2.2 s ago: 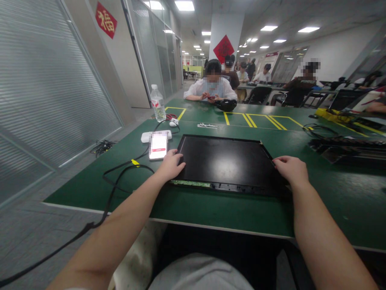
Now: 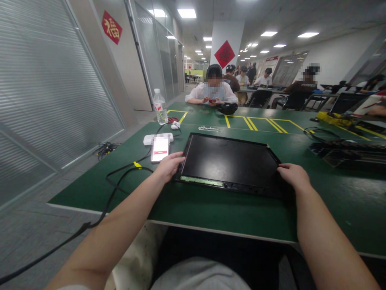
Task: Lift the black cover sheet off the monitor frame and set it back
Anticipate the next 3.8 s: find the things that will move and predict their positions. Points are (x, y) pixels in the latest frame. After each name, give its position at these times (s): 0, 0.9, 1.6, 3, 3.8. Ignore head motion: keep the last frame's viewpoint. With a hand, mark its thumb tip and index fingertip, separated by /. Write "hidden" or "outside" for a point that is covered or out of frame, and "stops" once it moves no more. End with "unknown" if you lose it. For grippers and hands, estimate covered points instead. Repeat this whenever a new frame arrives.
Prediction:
black cover sheet: (229, 160) (228, 157) (228, 156) (226, 153) (226, 143)
left hand: (187, 160)/(184, 152) (186, 155)/(180, 148) (187, 158)/(186, 151) (185, 153)/(184, 145) (175, 147)/(176, 138)
right hand: (277, 169)/(277, 167) (274, 169)/(273, 167) (274, 168)/(273, 167) (272, 166)/(271, 164) (279, 157)/(275, 157)

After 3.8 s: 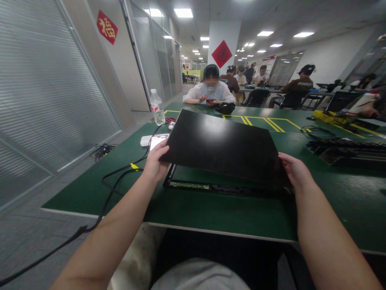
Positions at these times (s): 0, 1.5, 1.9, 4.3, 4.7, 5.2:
black cover sheet: (223, 143) hidden hidden (281, 142) (246, 141) (233, 147)
left hand: (172, 148)/(172, 139) (195, 170)/(196, 169) (193, 172)/(194, 173) (190, 162)/(188, 156) (166, 141)/(178, 145) (172, 148)/(175, 146)

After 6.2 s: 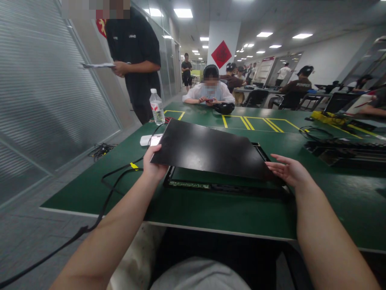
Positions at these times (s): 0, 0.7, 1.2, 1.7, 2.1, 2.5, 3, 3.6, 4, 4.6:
black cover sheet: (210, 149) (218, 153) (218, 153) (221, 155) (222, 156) stops
left hand: (161, 146)/(165, 140) (171, 150)/(176, 141) (174, 151)/(178, 141) (178, 154)/(181, 143) (178, 155)/(181, 144) (179, 155)/(182, 145) (180, 155)/(182, 146) stops
right hand: (275, 161)/(271, 156) (276, 162)/(274, 159) (275, 160)/(274, 159) (278, 163)/(276, 160) (278, 164)/(276, 161) (278, 164)/(274, 162) (276, 164)/(274, 164) stops

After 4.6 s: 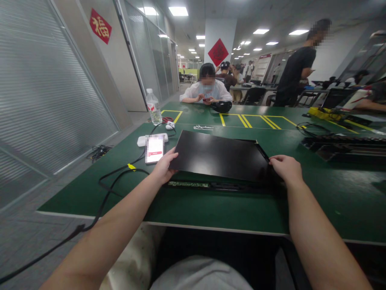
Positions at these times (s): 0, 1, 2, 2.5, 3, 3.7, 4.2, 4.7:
left hand: (180, 155)/(180, 145) (180, 154)/(180, 145) (180, 156)/(180, 146) (180, 155)/(180, 146) (181, 160)/(181, 154) (179, 164)/(180, 159) stops
right hand: (271, 160)/(269, 161) (278, 151)/(271, 156) (272, 161)/(270, 161) stops

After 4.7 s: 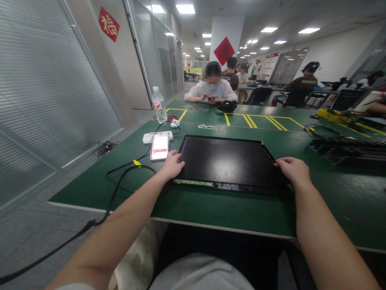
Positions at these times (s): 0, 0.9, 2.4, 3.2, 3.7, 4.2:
left hand: (184, 164)/(184, 159) (192, 175)/(194, 167) (188, 178)/(192, 169) (186, 178)/(190, 171) stops

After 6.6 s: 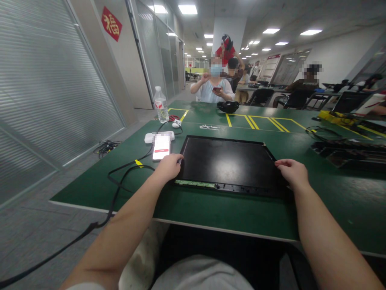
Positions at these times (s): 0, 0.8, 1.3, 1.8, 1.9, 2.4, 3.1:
left hand: (177, 164)/(184, 158) (179, 160)/(184, 152) (183, 156)/(178, 149) (182, 154)/(175, 149) (182, 153)/(175, 148) (183, 154)/(175, 148) (184, 151)/(180, 146)

